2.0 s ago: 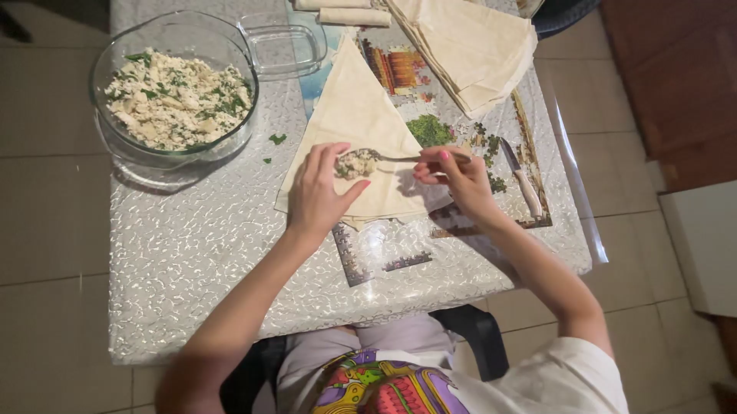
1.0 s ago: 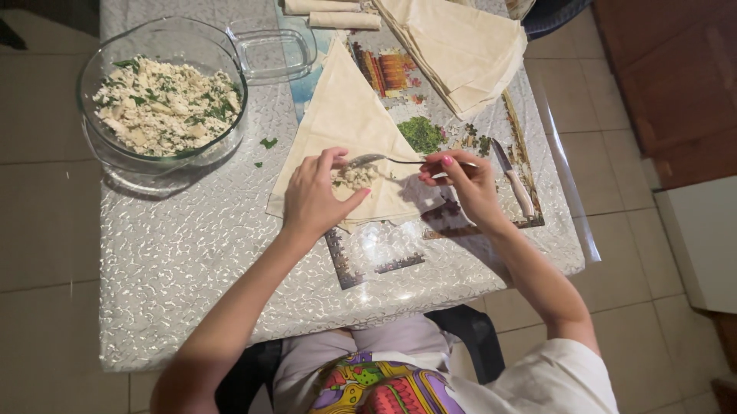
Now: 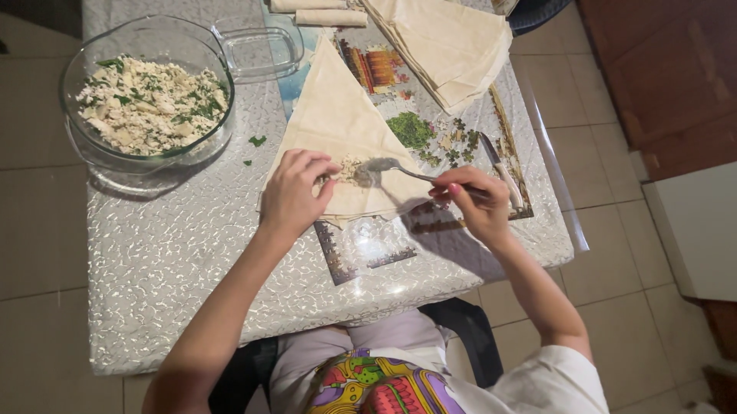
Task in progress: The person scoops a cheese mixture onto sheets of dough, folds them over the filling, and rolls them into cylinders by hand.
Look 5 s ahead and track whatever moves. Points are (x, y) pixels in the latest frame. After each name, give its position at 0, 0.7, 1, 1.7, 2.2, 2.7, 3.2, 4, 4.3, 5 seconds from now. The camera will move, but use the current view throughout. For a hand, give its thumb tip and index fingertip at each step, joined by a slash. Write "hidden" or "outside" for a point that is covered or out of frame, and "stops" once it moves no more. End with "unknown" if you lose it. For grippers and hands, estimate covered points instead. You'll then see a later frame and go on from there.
metal spoon: (415, 175) (421, 160) (437, 153) (393, 114) (225, 80) (209, 89) stops
triangular dough sheet: (336, 132) (336, 132) (336, 132) (336, 132) (336, 132) (336, 132) (349, 143) stops
left hand: (331, 182)/(335, 174) (363, 183)/(356, 150) (375, 180)/(368, 139) (288, 161)/(295, 142) (297, 184)/(285, 165) (299, 224)/(295, 190) (301, 199)/(274, 164) (325, 185)/(317, 178) (329, 197)/(326, 185) (316, 213)/(324, 192)
right hand: (450, 183)/(440, 181) (459, 168)/(447, 164) (480, 164)/(466, 161) (450, 114)/(428, 111) (259, 82)/(244, 74) (413, 149)/(408, 140) (412, 188)/(419, 175) (380, 186)/(385, 181) (377, 194)/(380, 185) (395, 209)/(378, 182)

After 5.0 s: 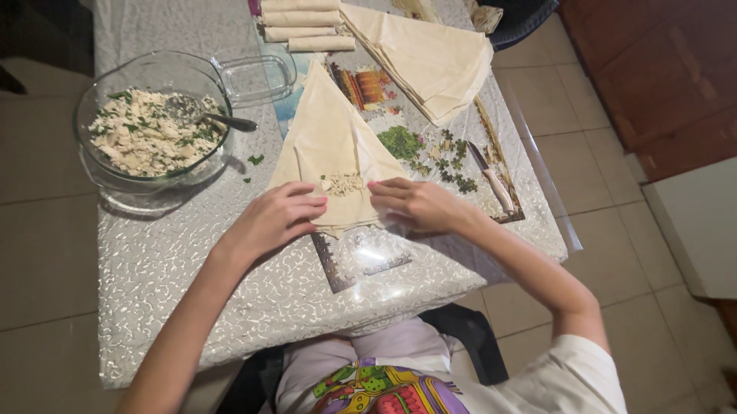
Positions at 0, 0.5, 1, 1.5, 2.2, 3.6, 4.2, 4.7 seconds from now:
triangular dough sheet: (332, 155) (329, 146) (324, 141) (323, 138) (320, 140) (318, 132) (318, 133) (327, 142)
left hand: (315, 229)/(322, 209) (312, 195)/(315, 190) (306, 181)/(313, 174) (330, 195)/(326, 183) (320, 184)/(325, 180) (321, 167)/(313, 167) (321, 174)/(325, 153) (332, 183)/(332, 177)
right hand: (390, 222)/(373, 197) (391, 202)/(375, 188) (373, 171)/(368, 164) (362, 191)/(354, 174) (364, 183)/(359, 178) (350, 189)/(337, 169) (337, 182)/(333, 153) (351, 185)/(349, 171)

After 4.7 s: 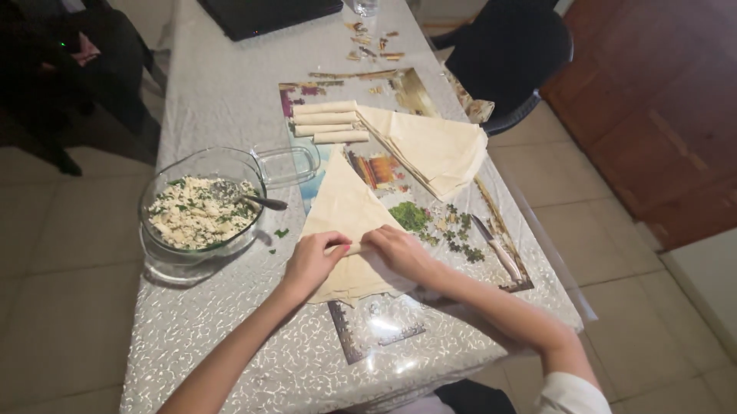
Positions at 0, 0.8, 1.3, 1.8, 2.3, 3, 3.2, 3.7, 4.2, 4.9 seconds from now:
triangular dough sheet: (348, 216) (342, 211) (343, 197) (341, 202) (338, 196) (341, 200) (343, 197) (330, 189) (324, 178) (321, 125)
left hand: (349, 251)/(349, 245) (336, 222)/(334, 208) (345, 217)/(333, 190) (334, 216)/(333, 196) (334, 222)/(336, 205) (332, 221)/(337, 201) (329, 218)/(335, 197) (326, 202)/(326, 190) (347, 222)/(344, 215) (350, 232)/(346, 220)
right hand: (366, 252)/(365, 240) (342, 235)/(350, 203) (354, 228)/(344, 197) (320, 184)/(295, 138) (374, 208)/(331, 179) (351, 201)/(334, 176) (370, 205)/(350, 186) (341, 201)/(335, 183) (336, 183)/(332, 173) (332, 132)/(331, 123)

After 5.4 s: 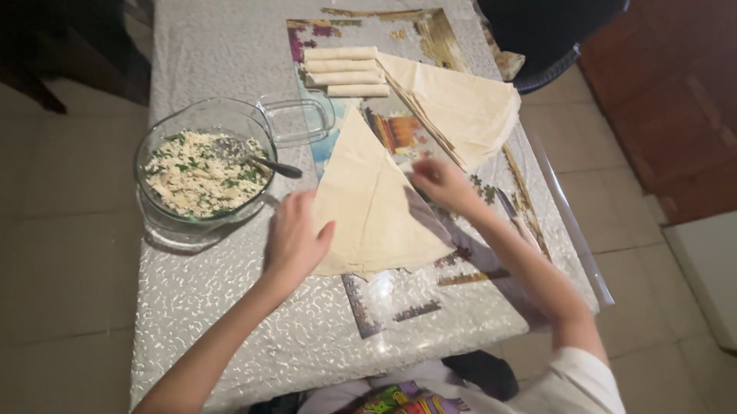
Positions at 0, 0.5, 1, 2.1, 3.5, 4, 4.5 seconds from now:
triangular dough sheet: (366, 207) (377, 223) (390, 233) (397, 275) (405, 263) stops
stack of triangular dough sheets: (366, 213) (380, 233) (391, 241) (394, 277) (395, 301) stops
left hand: (331, 223)/(317, 194) (329, 239)/(309, 244) (341, 235)/(326, 228) (386, 305)/(380, 294) (421, 289)/(427, 278) (420, 268)/(423, 253) (389, 277)/(379, 273)
right hand: (414, 179)/(416, 169) (414, 215)/(422, 205) (410, 222)/(413, 202) (408, 310)/(403, 286) (456, 277)/(456, 269) (431, 262)/(427, 256) (401, 243)/(398, 230)

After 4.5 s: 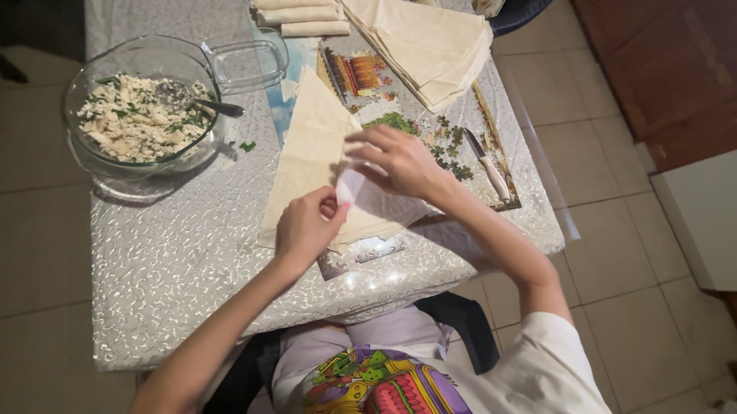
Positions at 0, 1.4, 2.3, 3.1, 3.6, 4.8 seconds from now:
triangular dough sheet: (320, 161) (278, 167) (295, 156) (283, 153) (256, 160) (337, 85)
left hand: (348, 207)/(339, 204) (249, 186)/(238, 185) (289, 196)/(287, 183) (275, 156)/(263, 133) (272, 177)/(221, 140) (264, 77)/(275, 68)
right hand: (355, 168)/(349, 154) (343, 176)/(326, 146) (310, 74)/(302, 57) (335, 126)/(304, 90) (261, 158)/(248, 131) (382, 48)/(387, 34)

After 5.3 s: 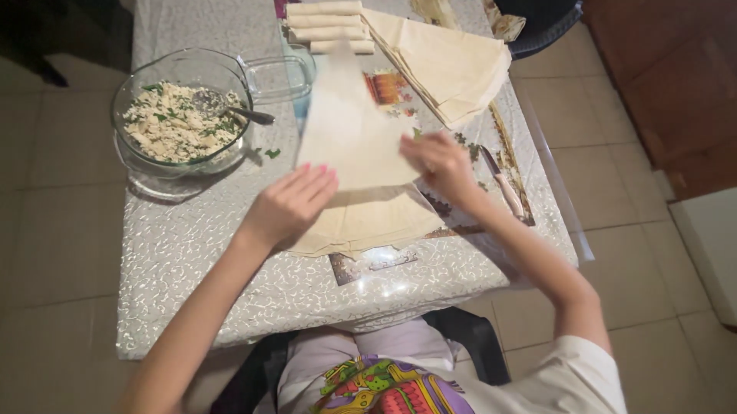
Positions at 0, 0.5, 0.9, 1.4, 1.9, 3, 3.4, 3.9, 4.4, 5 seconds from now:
metal spoon: (234, 109) (234, 109) (234, 109) (195, 81) (227, 103) (249, 96) (326, 126) (383, 173) (395, 173) (413, 171)
triangular dough sheet: (351, 132) (342, 170) (347, 182) stops
left hand: (321, 192)/(332, 179) (300, 227)/(312, 215) (313, 219)/(319, 217) (269, 194)/(254, 179) (268, 196)/(255, 180) (275, 198)/(265, 179) (274, 200)/(268, 178) (350, 207)/(322, 158) (350, 207)/(336, 182) (366, 194)/(354, 173)
right hand: (411, 151)/(401, 147) (420, 202)/(393, 187) (284, 160)/(283, 105) (214, 59)/(211, 55) (237, 80)/(234, 79) (294, 61)/(287, 80) (374, 90)/(367, 108) (421, 158)/(406, 163) (431, 164)/(413, 167) (452, 158)/(434, 162)

